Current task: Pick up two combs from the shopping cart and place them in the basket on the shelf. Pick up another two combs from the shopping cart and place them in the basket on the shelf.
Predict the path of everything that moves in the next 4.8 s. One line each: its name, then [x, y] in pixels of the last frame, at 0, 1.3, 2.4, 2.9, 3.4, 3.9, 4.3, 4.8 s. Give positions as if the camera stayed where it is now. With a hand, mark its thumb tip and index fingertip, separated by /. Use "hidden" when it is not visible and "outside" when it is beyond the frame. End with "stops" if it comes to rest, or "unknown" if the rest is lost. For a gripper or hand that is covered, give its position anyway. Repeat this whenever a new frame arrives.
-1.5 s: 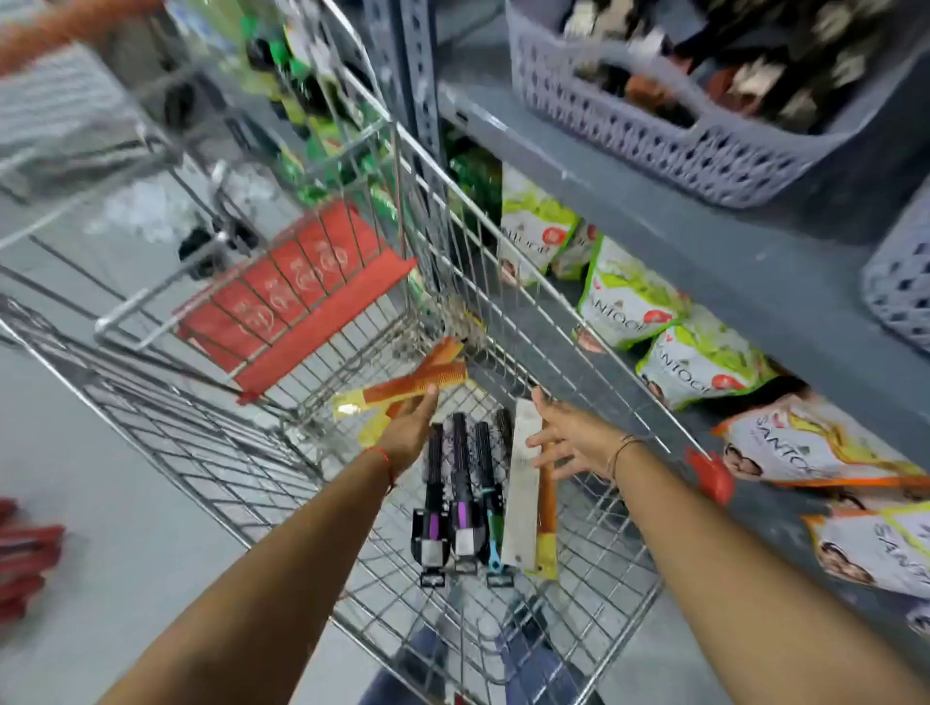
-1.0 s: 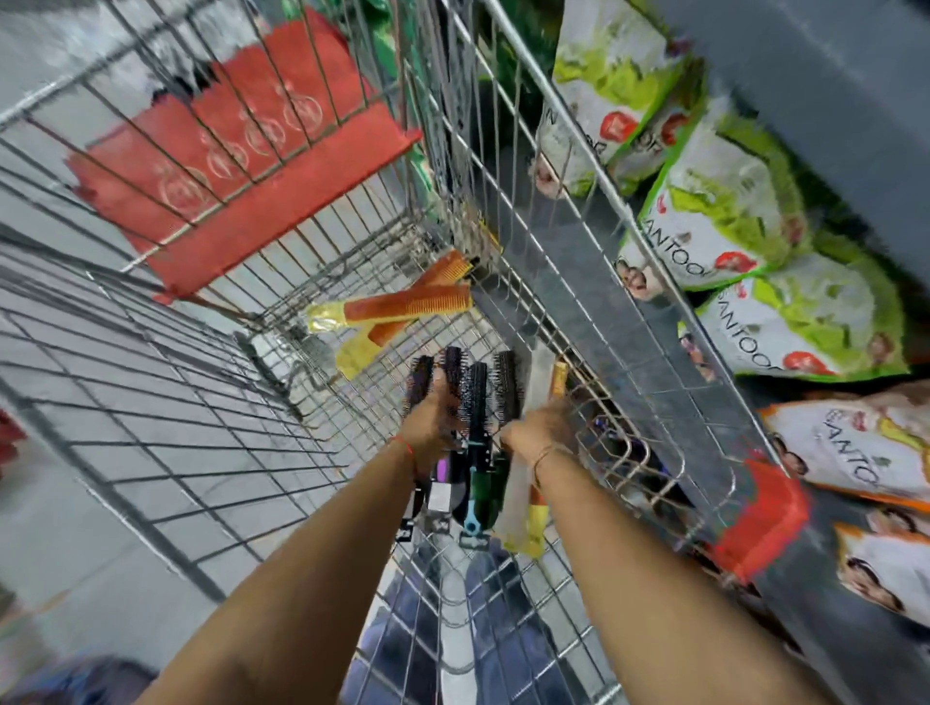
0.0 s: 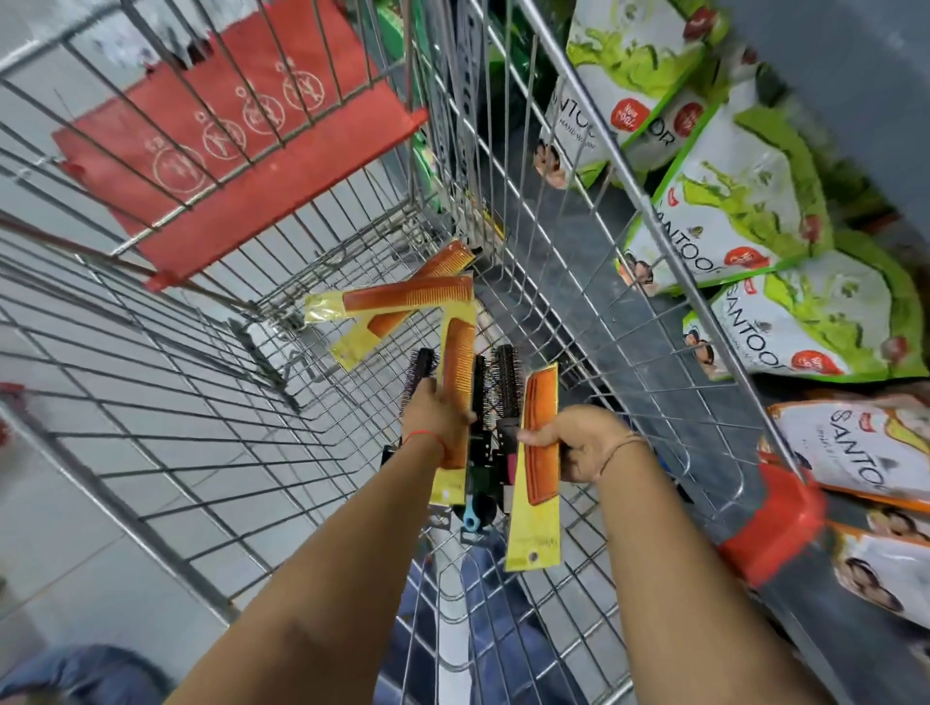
orange comb in yellow pack: [455, 400] hidden hidden hidden outside stops
orange comb in yellow pack: [539, 462] hidden outside outside outside stops

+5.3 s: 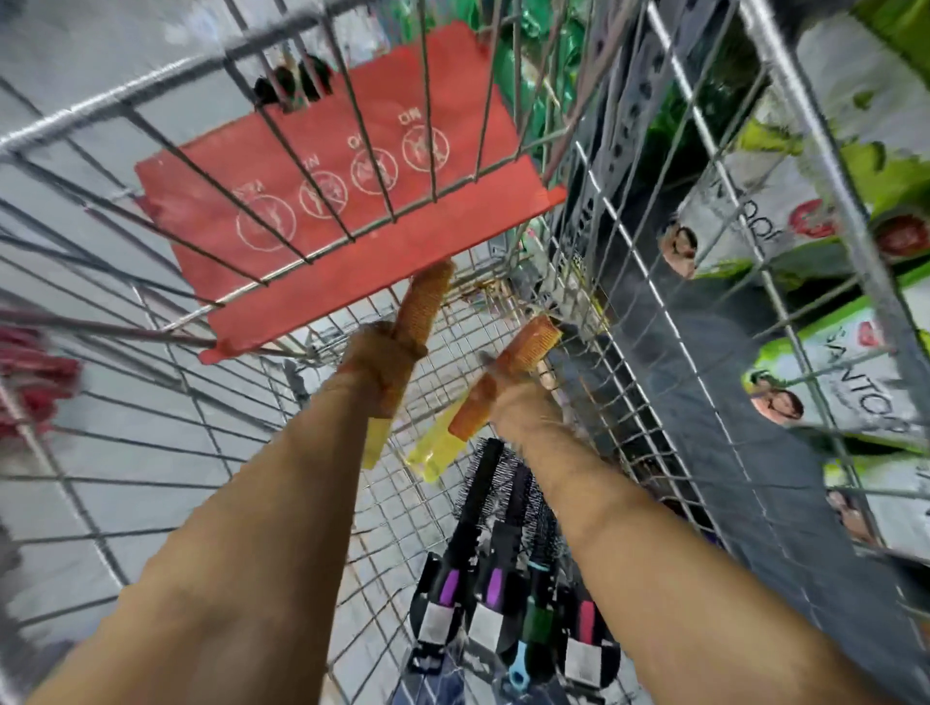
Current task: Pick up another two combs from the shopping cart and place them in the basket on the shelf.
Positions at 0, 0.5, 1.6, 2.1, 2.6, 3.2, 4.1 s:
orange comb in yellow pack: [404, 356] [412, 412] hidden hidden hidden hidden hidden
orange comb in yellow pack: [487, 395] [491, 358] hidden hidden hidden hidden hidden
left hand: [418, 348]/[404, 338] [427, 395]/[421, 392] unknown
right hand: [494, 381]/[498, 363] [490, 353]/[522, 311] unknown

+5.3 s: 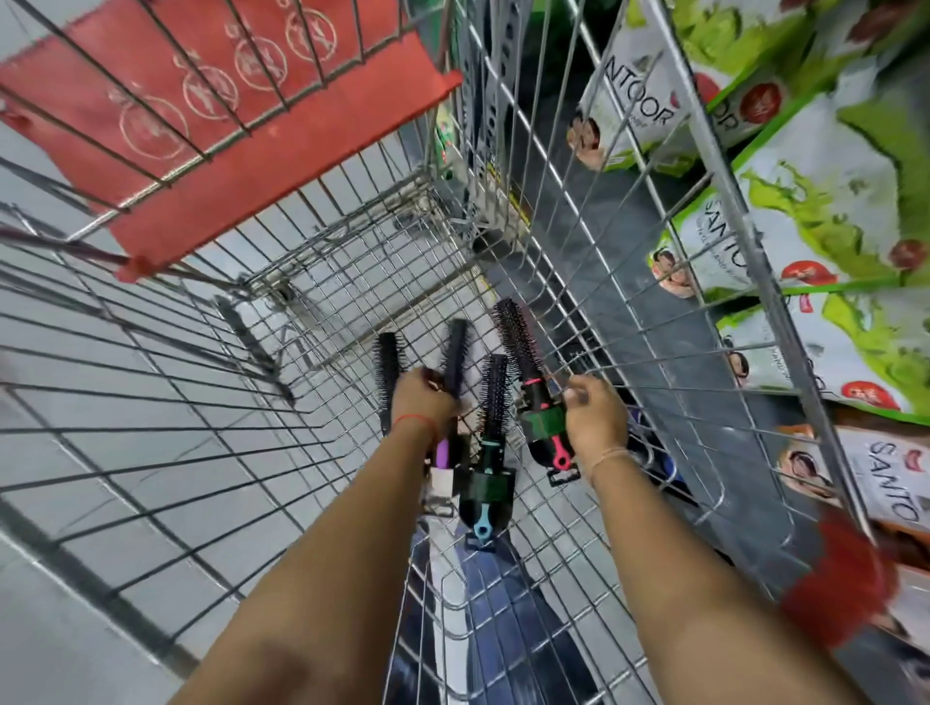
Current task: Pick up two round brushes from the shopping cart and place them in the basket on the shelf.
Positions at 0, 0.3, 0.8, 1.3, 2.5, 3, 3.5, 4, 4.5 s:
black round brush with teal handle: [490, 448] [490, 448] [491, 445] [489, 385] hidden hidden hidden hidden hidden
black round brush with purple handle: [448, 411] [415, 369] stops
left hand: [471, 406]/[447, 387] [418, 357]/[389, 332] [494, 444]/[476, 424] [497, 404]/[458, 388] unknown
right hand: [571, 394]/[565, 376] [560, 402]/[572, 390] [540, 435]/[548, 411] [533, 423]/[554, 402] [855, 587]/[889, 552] unknown

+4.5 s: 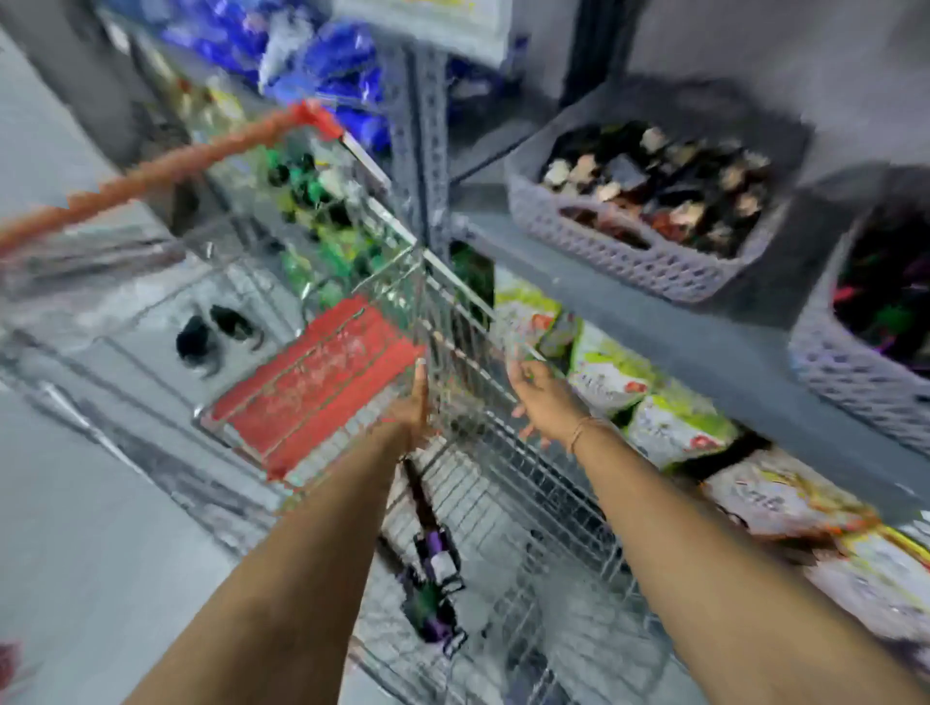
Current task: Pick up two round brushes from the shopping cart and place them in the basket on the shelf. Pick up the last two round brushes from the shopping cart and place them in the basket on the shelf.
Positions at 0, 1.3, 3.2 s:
black round brush with purple handle: [414, 589] [448, 511] outside
black round brush with purple handle: [430, 531] [497, 479] outside
left hand: [427, 382]/[425, 402] [436, 504]/[425, 521] outside
right hand: [505, 361]/[515, 367] [490, 518]/[492, 503] outside

